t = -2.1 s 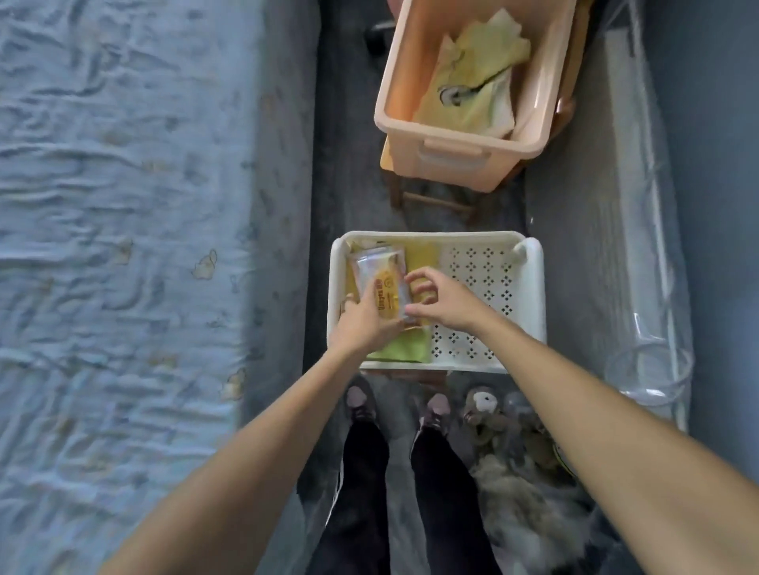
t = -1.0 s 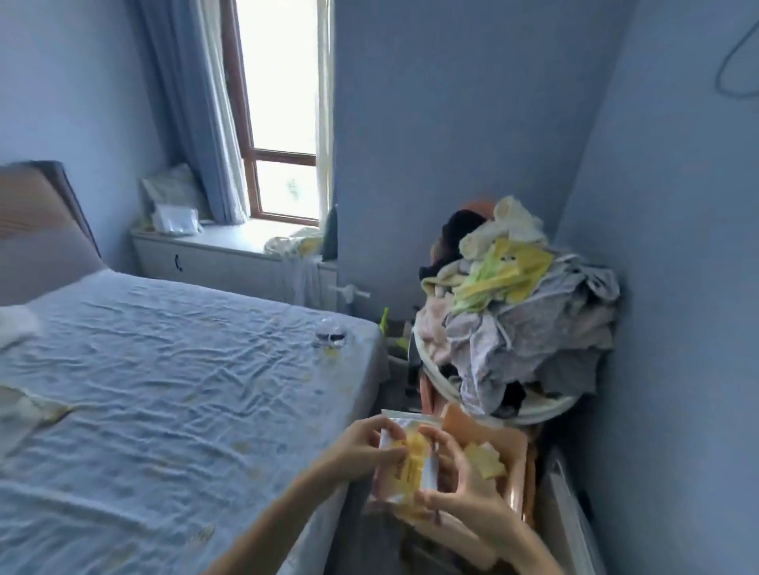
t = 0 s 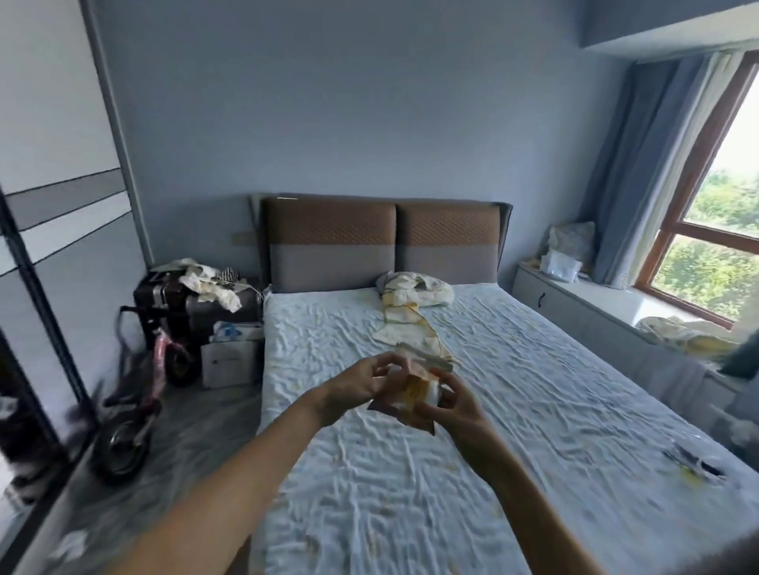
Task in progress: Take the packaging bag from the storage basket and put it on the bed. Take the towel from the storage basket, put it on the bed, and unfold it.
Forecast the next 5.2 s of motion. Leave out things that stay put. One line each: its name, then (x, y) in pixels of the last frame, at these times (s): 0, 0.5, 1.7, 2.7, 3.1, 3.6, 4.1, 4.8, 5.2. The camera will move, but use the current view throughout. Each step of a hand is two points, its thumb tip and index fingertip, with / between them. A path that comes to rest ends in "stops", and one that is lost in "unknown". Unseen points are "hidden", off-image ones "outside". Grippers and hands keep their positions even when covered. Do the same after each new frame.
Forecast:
clear snack packaging bag with yellow label: (412, 389) (200, 345) (286, 241) (381, 314) (389, 362) (383, 351) hidden hidden hidden
left hand: (412, 371)/(414, 373) (179, 347)/(178, 348) (279, 233)/(282, 237) (375, 309)/(375, 310) (383, 361)/(382, 360) (382, 346)/(391, 345) (397, 199)/(408, 196) (372, 136)/(385, 143) (341, 138)/(363, 147)
right hand: (416, 411)/(424, 375) (201, 362)/(221, 335) (285, 252)/(299, 240) (377, 321)/(393, 320) (383, 369)/(397, 368) (386, 353)/(400, 354) (402, 200)/(419, 196) (370, 135)/(385, 131) (307, 129)/(316, 124)

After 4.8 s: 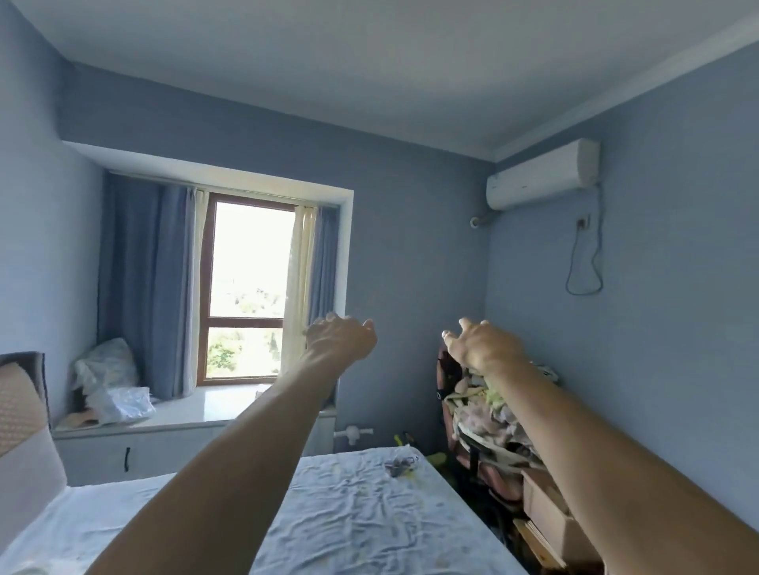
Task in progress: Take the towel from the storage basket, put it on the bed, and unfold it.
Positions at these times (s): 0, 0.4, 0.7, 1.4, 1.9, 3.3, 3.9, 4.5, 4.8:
green and yellow cartoon towel: hidden outside outside outside outside outside outside (662, 566) (633, 445)
left hand: (367, 322)/(344, 326) (605, 352)/(581, 353) outside outside outside (653, 525)/(640, 521) outside (662, 562)/(650, 555) (631, 443)/(622, 442)
right hand: (447, 326)/(464, 317) (721, 359)/(732, 349) outside outside outside (665, 536)/(650, 528) outside/(643, 569) (671, 565)/(651, 553) (642, 443)/(625, 436)

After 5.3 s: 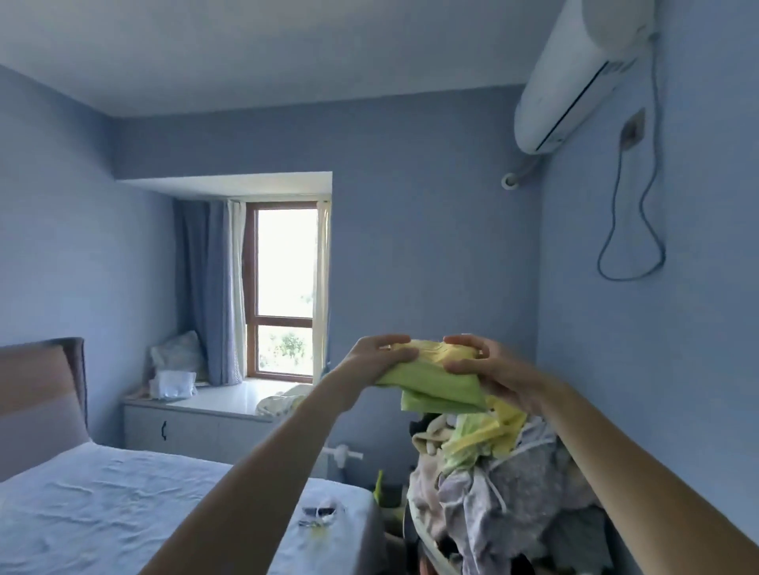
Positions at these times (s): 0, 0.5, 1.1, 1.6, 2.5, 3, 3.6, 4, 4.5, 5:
green and yellow cartoon towel: (433, 373) (313, 413) hidden hidden hidden hidden outside outside outside outside
left hand: (418, 350)/(415, 340) (293, 384)/(294, 371) unknown
right hand: (446, 371)/(440, 346) (337, 399)/(329, 377) unknown

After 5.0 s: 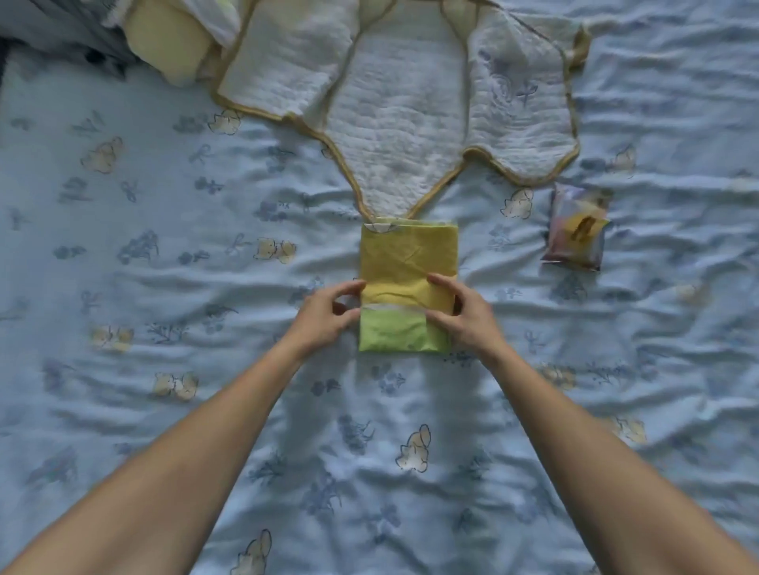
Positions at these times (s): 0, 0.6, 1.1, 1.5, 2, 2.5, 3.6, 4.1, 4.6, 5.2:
green and yellow cartoon towel: (407, 287) (411, 280) (441, 277) (478, 291) (477, 291) (480, 290) (528, 307) (522, 315) (373, 235) (367, 227)
left hand: (360, 310)/(366, 279) (339, 282)/(347, 249) (365, 278)/(376, 247) (424, 278)/(423, 247) (416, 282)/(421, 241) (423, 305)/(435, 282) (414, 301)/(417, 267) (347, 321)/(352, 256) (339, 434)/(292, 366) (331, 309)/(329, 271)
right hand: (425, 318)/(427, 280) (357, 338)/(361, 282) (451, 308)/(465, 274) (554, 324)/(570, 311) (516, 319)/(541, 289) (524, 325)/(514, 296) (679, 368)/(691, 336) outside/(758, 234) (492, 31)/outside (398, 277)/(399, 249)

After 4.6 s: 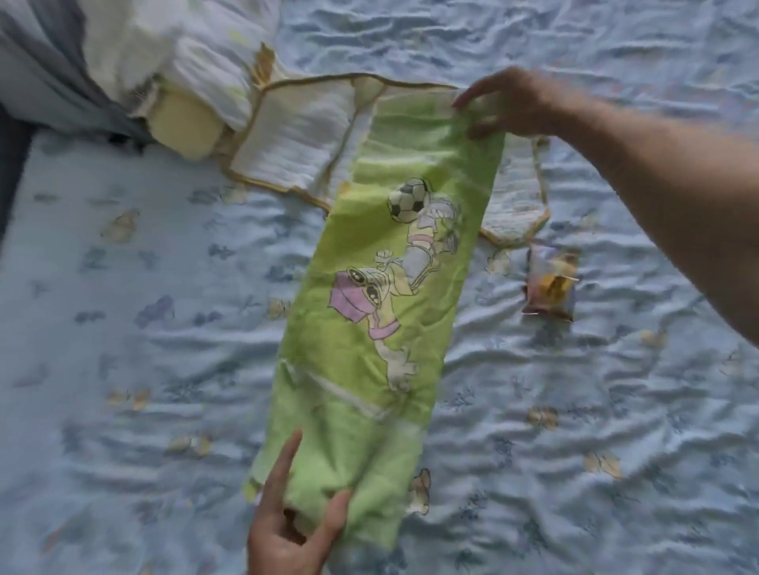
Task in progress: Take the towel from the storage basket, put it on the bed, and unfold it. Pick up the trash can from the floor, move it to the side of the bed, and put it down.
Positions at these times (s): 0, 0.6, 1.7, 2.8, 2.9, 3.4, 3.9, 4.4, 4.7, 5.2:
green and yellow cartoon towel: (377, 308) (367, 289) (368, 325) (370, 348) (368, 352) outside hidden hidden hidden hidden
left hand: (355, 493)/(315, 437) (337, 367)/(333, 329) (333, 466)/(329, 399) (319, 489)/(312, 418) (320, 492)/(313, 419) unknown
right hand: (472, 139)/(458, 105) (396, 334)/(397, 309) (405, 474)/(410, 412) (402, 505)/(408, 439) (402, 508)/(409, 441) unknown

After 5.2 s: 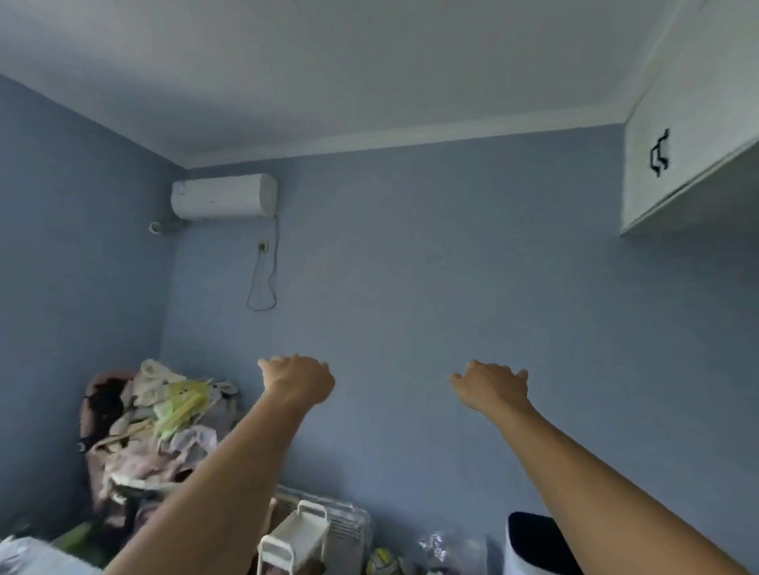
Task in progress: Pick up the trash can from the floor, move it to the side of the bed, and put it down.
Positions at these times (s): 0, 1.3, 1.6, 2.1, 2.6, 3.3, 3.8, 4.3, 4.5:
round black trash can with silver rim: hidden outside outside outside outside outside outside (687, 538) (680, 496)
left hand: (319, 365)/(304, 368) (685, 404)/(682, 404) (685, 430)/(679, 430) (664, 486)/(657, 489) outside outside outside (674, 551)/(648, 511) (671, 505)/(640, 472)
right hand: (461, 373)/(473, 375) outside outside outside outside outside outside (729, 569)/(715, 543) (717, 521)/(698, 485)

